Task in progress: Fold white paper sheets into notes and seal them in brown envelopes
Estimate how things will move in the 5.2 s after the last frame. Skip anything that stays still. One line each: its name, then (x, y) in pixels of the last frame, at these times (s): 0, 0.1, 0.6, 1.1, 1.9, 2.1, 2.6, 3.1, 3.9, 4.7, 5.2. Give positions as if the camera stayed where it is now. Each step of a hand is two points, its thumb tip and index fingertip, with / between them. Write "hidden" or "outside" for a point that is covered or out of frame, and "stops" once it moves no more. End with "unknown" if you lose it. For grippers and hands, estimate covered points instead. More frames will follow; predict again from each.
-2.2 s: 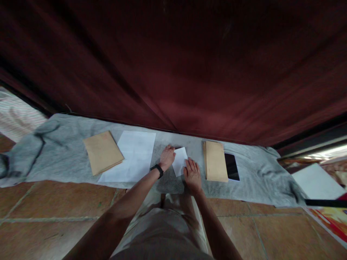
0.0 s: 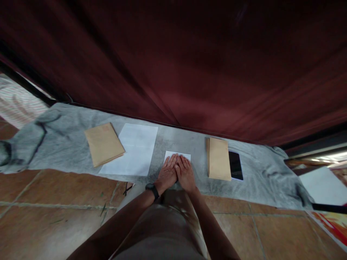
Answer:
folded white paper note: (178, 160) (178, 160) (177, 159) (179, 160) (181, 160) (188, 153) (179, 163) stops
left hand: (177, 170)/(180, 159) (177, 170)/(180, 159) (177, 169)/(177, 157) (177, 169)/(177, 157) (179, 167)/(177, 156) (187, 159)/(186, 150) (171, 162)/(173, 159) (168, 160)/(166, 152) (176, 169)/(179, 159) (171, 178)/(169, 164) (171, 184)/(168, 168)
right hand: (177, 167)/(177, 158) (178, 167)/(178, 158) (181, 166)/(184, 157) (186, 167)/(190, 157) (192, 160)/(190, 162) (196, 159)/(194, 157) (183, 171)/(179, 165) (180, 168)/(179, 161) (183, 166)/(183, 158) (175, 167)/(180, 156) (179, 168)/(184, 157)

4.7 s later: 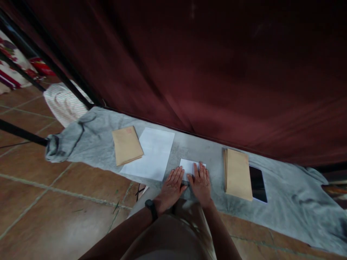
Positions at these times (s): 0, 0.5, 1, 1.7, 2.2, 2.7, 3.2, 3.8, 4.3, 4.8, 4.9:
left hand: (185, 186)/(185, 172) (185, 193)/(183, 175) (184, 192)/(183, 175) (186, 193)/(183, 176) (179, 188)/(180, 175) (183, 192)/(183, 177) (184, 193)/(183, 176) (185, 184)/(186, 174) (192, 185)/(192, 171) stops
right hand: (189, 175)/(195, 165) (194, 176)/(200, 166) (188, 169)/(189, 160) (192, 162)/(193, 162) (182, 176)/(185, 165) (184, 176)/(184, 166) (198, 178)/(201, 167) (192, 183)/(193, 173) (205, 180)/(209, 171) (206, 172)/(207, 175) (206, 171)/(208, 173)

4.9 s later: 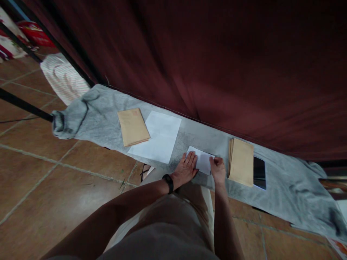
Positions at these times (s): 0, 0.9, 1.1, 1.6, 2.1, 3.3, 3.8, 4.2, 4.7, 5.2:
brown envelope: (133, 127) (133, 127) (133, 127) (127, 125) (154, 131) (169, 149) (169, 151) (171, 152) (174, 154) (179, 154)
left hand: (198, 170)/(196, 157) (172, 151)/(171, 140) (131, 130)/(120, 127) (126, 128)/(119, 133) (159, 141)/(157, 139) (165, 158)/(166, 139) (174, 167)/(182, 143) (172, 167)/(182, 143) (175, 168)/(185, 145) (178, 165)/(187, 147)
right hand: (211, 157)/(212, 159) (203, 161)/(207, 152) (194, 164)/(196, 155) (194, 165)/(197, 155) (196, 163)/(196, 155) (184, 155)/(183, 156) (189, 154)/(185, 156) (190, 156)/(187, 160) (193, 160)/(191, 164) (207, 162)/(205, 156)

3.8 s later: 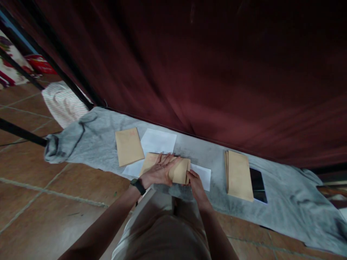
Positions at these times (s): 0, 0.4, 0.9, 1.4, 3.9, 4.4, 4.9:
brown envelope: (166, 168) (168, 169) (172, 171) (176, 172) (180, 190) (172, 172) (174, 175)
left hand: (171, 186)/(179, 159) (170, 186)/(179, 160) (173, 187)/(181, 162) (175, 184)/(184, 163) (176, 196)/(195, 191) (169, 182)/(178, 162) unknown
right hand: (186, 171)/(183, 172) (187, 173)/(185, 177) (191, 177)/(188, 181) (204, 178)/(201, 172) unknown

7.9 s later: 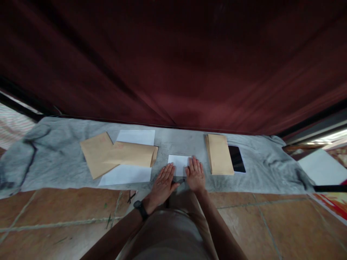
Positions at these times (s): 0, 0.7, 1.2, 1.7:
folded white paper note: (180, 166) (180, 167) (177, 174) (181, 168)
left hand: (178, 184)/(176, 168) (178, 183)/(174, 167) (170, 167)/(170, 170) (143, 171)/(148, 147)
right hand: (187, 169)/(190, 159) (191, 166)/(190, 167) (190, 174)/(187, 172) (191, 169)/(189, 166)

